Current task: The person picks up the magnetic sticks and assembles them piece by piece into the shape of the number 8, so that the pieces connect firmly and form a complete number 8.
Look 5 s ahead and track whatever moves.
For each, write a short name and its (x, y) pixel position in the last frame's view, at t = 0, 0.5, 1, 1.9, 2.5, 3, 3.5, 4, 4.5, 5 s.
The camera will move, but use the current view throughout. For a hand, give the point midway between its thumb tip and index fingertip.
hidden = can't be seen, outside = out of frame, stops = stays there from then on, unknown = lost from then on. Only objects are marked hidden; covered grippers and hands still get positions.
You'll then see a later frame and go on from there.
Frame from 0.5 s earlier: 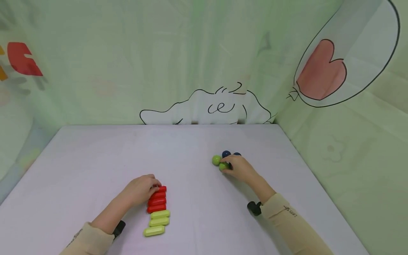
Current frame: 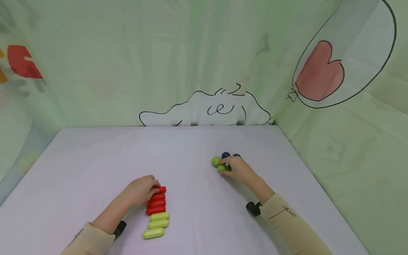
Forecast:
red magnetic stick: (159, 191) (161, 186) (166, 183) (173, 180) (179, 182) stops
green magnetic ball: (222, 169) (215, 172) (204, 170) (188, 168) (182, 168) (178, 169) stops
left hand: (168, 192) (171, 188) (176, 183) (182, 178) (187, 180) stops
right hand: (229, 169) (222, 172) (212, 170) (197, 166) (191, 166) (188, 167) (186, 167) (186, 167) (190, 165) (198, 163)

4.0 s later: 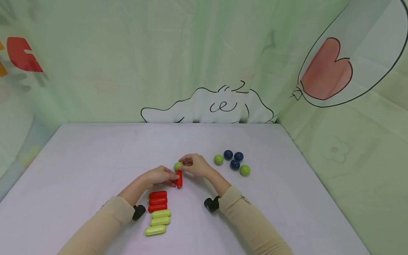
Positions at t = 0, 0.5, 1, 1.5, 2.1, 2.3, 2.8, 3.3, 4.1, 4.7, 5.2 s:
green magnetic ball: (219, 159) (219, 159) (219, 159) (219, 159) (219, 159) (218, 160) (215, 160) (213, 162) (206, 172) (197, 183) (187, 191)
right hand: (188, 165) (192, 163) (200, 161) (214, 157) (227, 155) (228, 156) (226, 158) (223, 160) (216, 170) (207, 182) (198, 191)

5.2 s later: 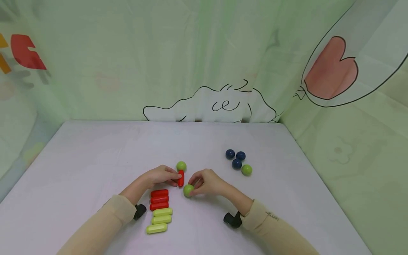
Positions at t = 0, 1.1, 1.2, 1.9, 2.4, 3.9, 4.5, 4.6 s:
left hand: (190, 177) (190, 178) (190, 178) (190, 174) (190, 174) (187, 160) (191, 161) (191, 161)
right hand: (199, 190) (193, 192) (193, 191) (192, 189) (193, 188) (167, 192) stops

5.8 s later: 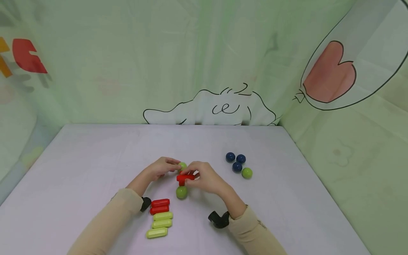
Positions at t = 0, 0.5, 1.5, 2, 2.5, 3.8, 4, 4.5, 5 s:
red magnetic stick: (186, 177) (193, 170) (197, 165) (194, 166) (195, 167) (195, 167) (194, 166) (194, 167) (193, 170)
left hand: (190, 165) (191, 165) (191, 165) (191, 165) (190, 165) (192, 194) (191, 193) stops
right hand: (193, 178) (201, 170) (205, 165) (202, 166) (203, 166) (203, 166) (204, 166) (206, 166) (220, 163)

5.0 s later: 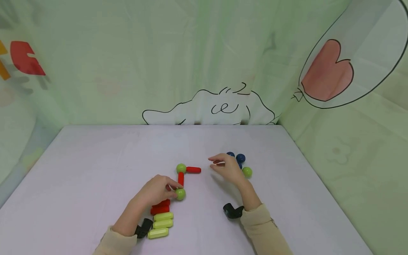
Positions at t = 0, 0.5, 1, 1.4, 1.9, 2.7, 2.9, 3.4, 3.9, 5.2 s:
green magnetic ball: (247, 172) (247, 172) (247, 172) (247, 172) (247, 170) (233, 168) (228, 169) (216, 168) (208, 168) (204, 166)
left hand: (189, 192) (188, 192) (189, 192) (189, 193) (188, 192) (193, 169) (197, 166) stops
right hand: (219, 163) (238, 161) (256, 164) (255, 169) (255, 168) (241, 167) (238, 168) (226, 167) (217, 166) (213, 165)

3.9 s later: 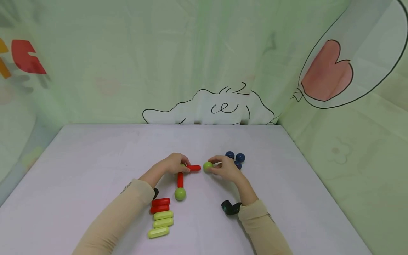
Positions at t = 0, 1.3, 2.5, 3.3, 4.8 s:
left hand: (199, 169) (198, 167) (191, 189) stops
right hand: (217, 166) (213, 164) (213, 165) (212, 168) (172, 234)

